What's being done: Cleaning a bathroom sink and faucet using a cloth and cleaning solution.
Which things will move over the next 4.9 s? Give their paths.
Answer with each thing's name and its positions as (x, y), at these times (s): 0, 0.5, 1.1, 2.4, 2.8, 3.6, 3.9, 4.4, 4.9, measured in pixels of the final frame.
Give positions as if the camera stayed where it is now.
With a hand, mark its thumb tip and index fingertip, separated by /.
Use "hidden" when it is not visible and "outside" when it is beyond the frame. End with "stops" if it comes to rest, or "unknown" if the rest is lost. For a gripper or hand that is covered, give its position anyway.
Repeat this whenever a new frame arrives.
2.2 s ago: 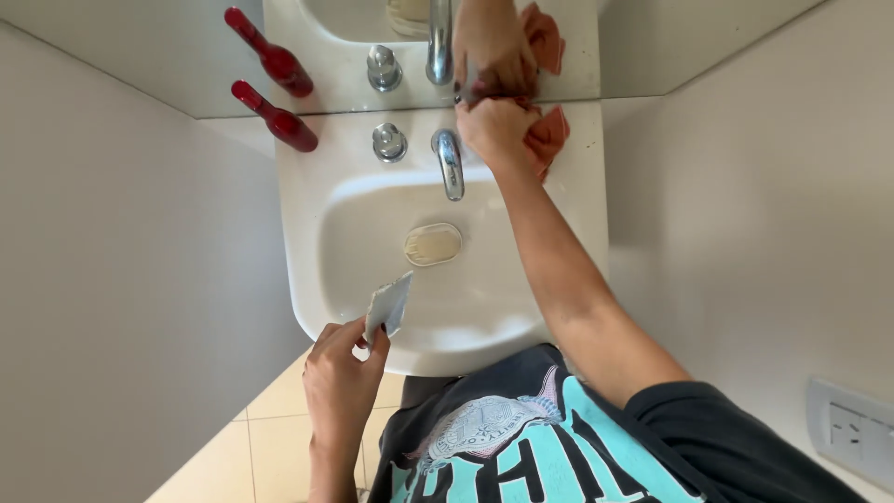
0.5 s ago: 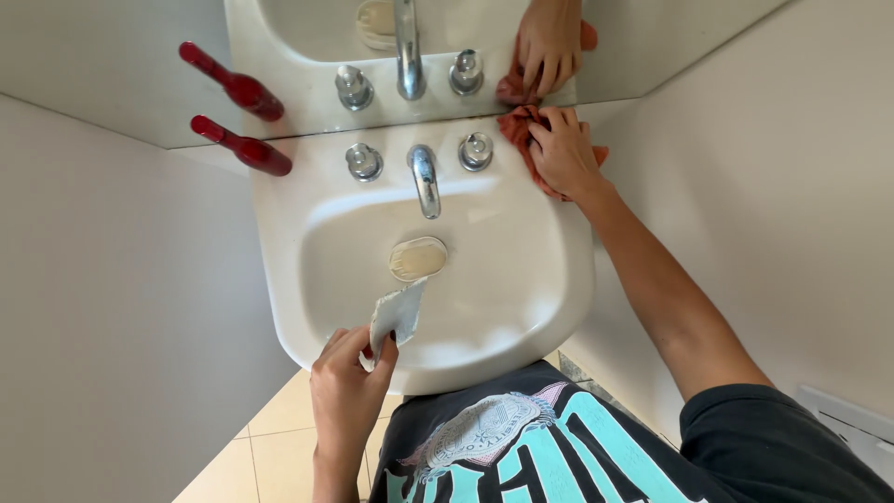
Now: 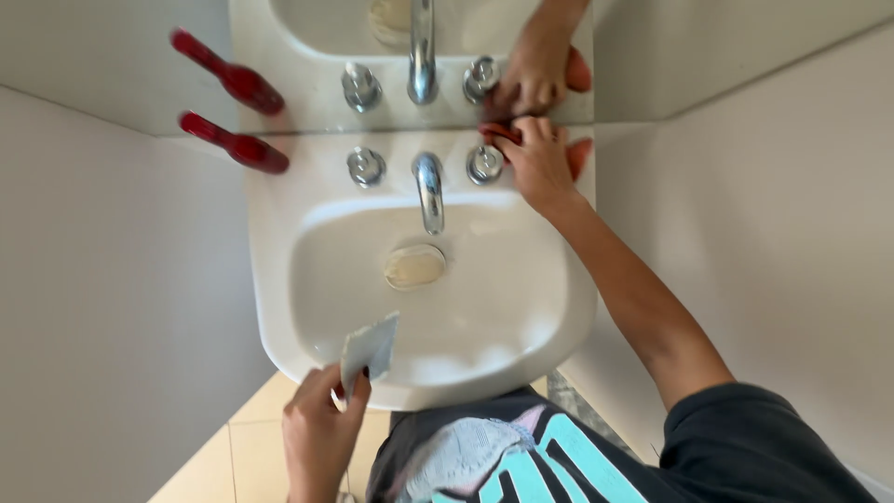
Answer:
orange-red cloth: (538, 142) (545, 148) (528, 196) (587, 265) (542, 200) (572, 179) (572, 159) (561, 157) (563, 155)
small flat gray-white mat: (369, 349) (394, 328) (428, 320) (400, 355) (405, 351) (392, 353) (395, 349) (404, 360) (434, 346)
left hand: (359, 384)/(358, 395) (377, 356)/(369, 374) (409, 342)/(400, 363) (380, 384)/(362, 410) (386, 378)/(369, 401) (374, 384)/(364, 398) (377, 377)/(360, 399) (386, 387)/(373, 408) (412, 370)/(397, 392)
right hand: (510, 152)/(504, 145) (525, 156)/(517, 142) (514, 192)/(497, 171) (571, 253)/(593, 227) (528, 217)/(525, 196) (548, 182)/(565, 154) (543, 163)/(558, 134) (530, 172)/(538, 141) (551, 184)/(559, 153)

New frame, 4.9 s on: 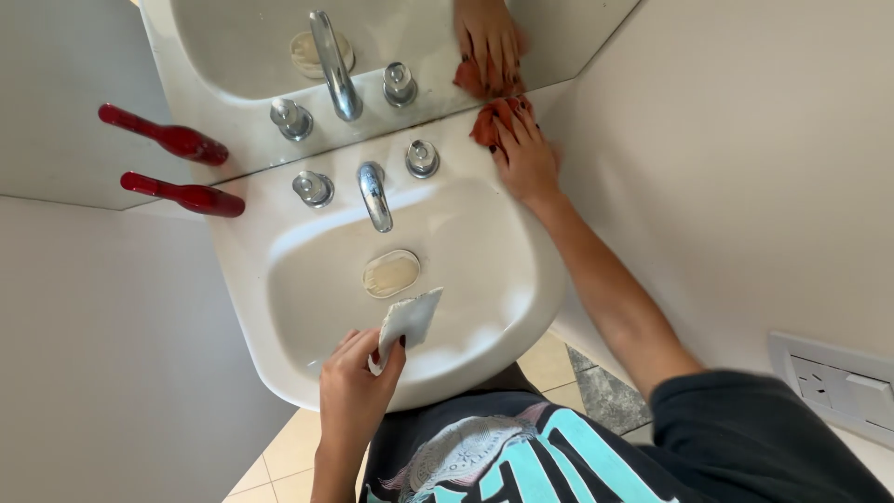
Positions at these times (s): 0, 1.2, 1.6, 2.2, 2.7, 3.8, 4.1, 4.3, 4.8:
orange-red cloth: (500, 123) (532, 191) (506, 166) (497, 135) (514, 168) (482, 156) (483, 131) (471, 191) (487, 205)
small flat gray-white mat: (409, 321) (389, 323) (377, 327) (376, 332) (376, 324) (349, 310) (391, 308) (393, 302) (405, 250)
left hand: (394, 348)/(383, 370) (377, 351)/(362, 377) (366, 355)/(350, 382) (368, 355)/(356, 378) (366, 355)/(355, 380) (345, 337)/(328, 366) (383, 338)/(382, 351) (386, 329)/(385, 341) (392, 273)/(389, 272)
right hand: (497, 153)/(497, 122) (540, 153)/(521, 151) (494, 194)/(496, 159) (497, 152)/(489, 131) (507, 193)/(507, 161) (452, 160)/(440, 151) (486, 147)/(480, 127) (471, 197)/(448, 184) (476, 200)/(451, 196)

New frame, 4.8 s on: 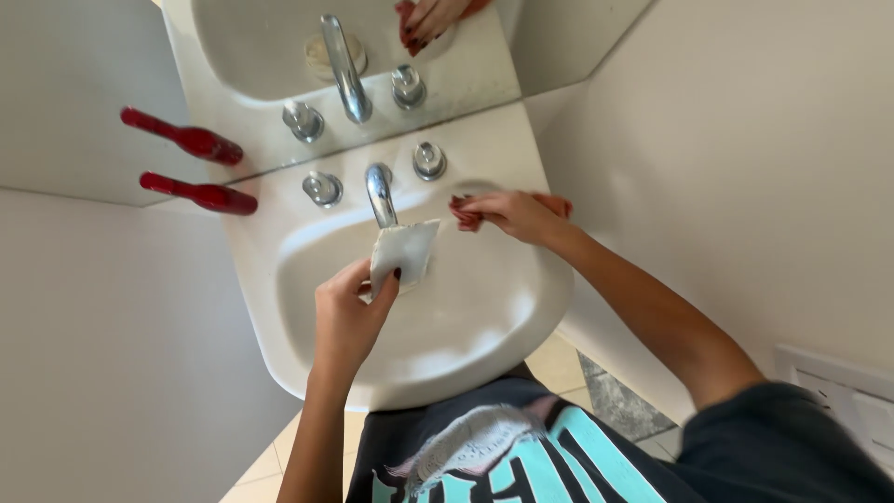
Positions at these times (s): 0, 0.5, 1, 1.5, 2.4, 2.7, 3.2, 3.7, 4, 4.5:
orange-red cloth: (489, 210) (501, 237) (510, 279) (521, 259) (483, 246) (402, 333) (499, 262) (576, 302) (574, 238) (550, 226)
small flat gray-white mat: (402, 254) (454, 159) (495, 135) (496, 124) (496, 124) (496, 124) (496, 124) hidden hidden hidden
white soap dish with soap bar: (394, 270) (394, 270) (394, 270) (394, 270) (391, 273) (386, 276) (396, 278) (513, 128) (511, 124) (499, 126)
left hand: (390, 276)/(387, 275) (434, 175)/(435, 168) (482, 141)/(490, 138) (469, 222)/(475, 196) (397, 309)/(378, 259) (397, 309)/(366, 257) (409, 312)/(376, 260) (502, 167)/(491, 117) (501, 156)/(497, 108) (478, 138)/(471, 100)
right hand: (478, 204)/(454, 200) (490, 237)/(469, 235) (521, 290)/(503, 279) (525, 265)/(509, 234) (484, 238)/(479, 219) (411, 278)/(405, 262) (506, 246)/(502, 236) (592, 288)/(594, 262) (585, 234)/(574, 211) (537, 223)/(515, 209)

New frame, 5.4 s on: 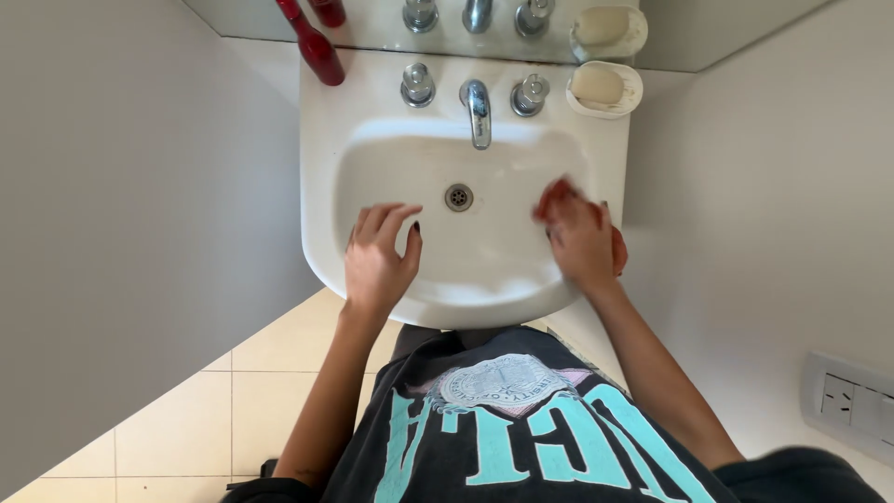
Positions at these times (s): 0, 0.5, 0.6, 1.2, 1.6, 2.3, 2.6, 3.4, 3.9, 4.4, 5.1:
orange-red cloth: (566, 210) (505, 95) (509, 101) (513, 105) (479, 118) (503, 159) (502, 131) (552, 152) (500, 165) (567, 149) (532, 168)
left hand: (408, 229)/(420, 214) (388, 233)/(402, 221) (380, 251)/(394, 238) (377, 262)/(396, 253) (368, 280)/(383, 269) (344, 299)/(359, 284) (349, 299)/(362, 284) (385, 303)/(398, 290) (430, 288)/(444, 278) (463, 283)/(482, 277) (452, 297)/(470, 293)
right hand: (552, 225)/(555, 201) (486, 118)/(489, 71) (486, 124)/(490, 79) (461, 95)/(463, 77) (472, 145)/(463, 128) (522, 138)/(504, 115) (500, 130)/(504, 97) (563, 148)/(558, 134) (509, 170)/(503, 173) (559, 172)/(560, 155) (538, 180)/(526, 158)

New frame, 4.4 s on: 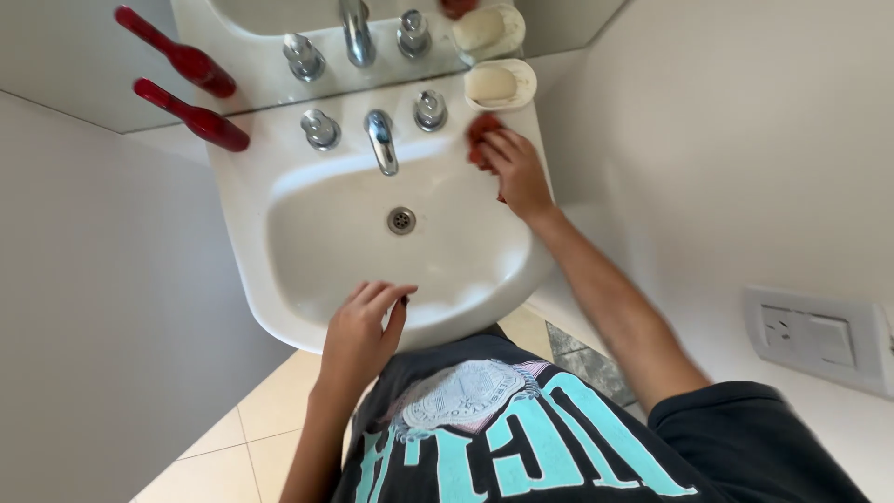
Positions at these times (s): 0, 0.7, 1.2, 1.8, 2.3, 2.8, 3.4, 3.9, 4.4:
orange-red cloth: (485, 142) (458, 170) (401, 162) (377, 138) (311, 127) (414, 60) (392, 96) (213, 122) (233, 192)
red long-necked bottle: (203, 122) (203, 122) (203, 122) (203, 122) (203, 122) (203, 122) (205, 120) (125, 212) (127, 293)
left hand: (399, 302)/(416, 291) (389, 319)/(405, 310) (349, 338)/(361, 324) (305, 320)/(315, 307) (275, 323)/(282, 304) (238, 145)/(169, 118) (238, 133)/(193, 118) (174, 211)/(116, 195) (177, 285)/(121, 273)
right hand: (483, 166)/(481, 150) (466, 179)/(448, 161) (410, 170)/(395, 155) (381, 144)/(374, 134) (327, 126)/(316, 115) (438, 72)/(431, 46) (384, 105)/(367, 108) (218, 134)/(204, 115) (249, 188)/(227, 190)

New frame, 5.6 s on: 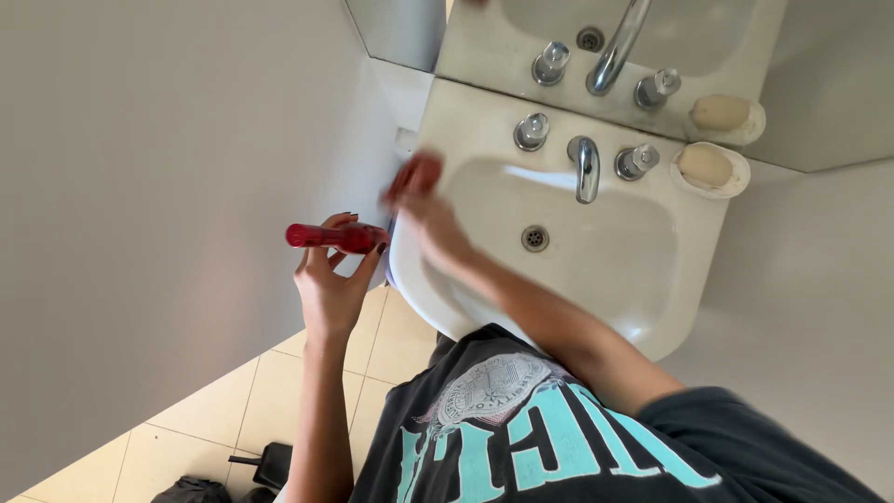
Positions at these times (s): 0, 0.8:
orange-red cloth: (413, 179) (457, 325)
red long-necked bottle: (346, 238) (410, 129)
left hand: (381, 247)/(348, 218) (432, 158)/(415, 131)
right hand: (407, 204)/(396, 199) (462, 332)/(455, 330)

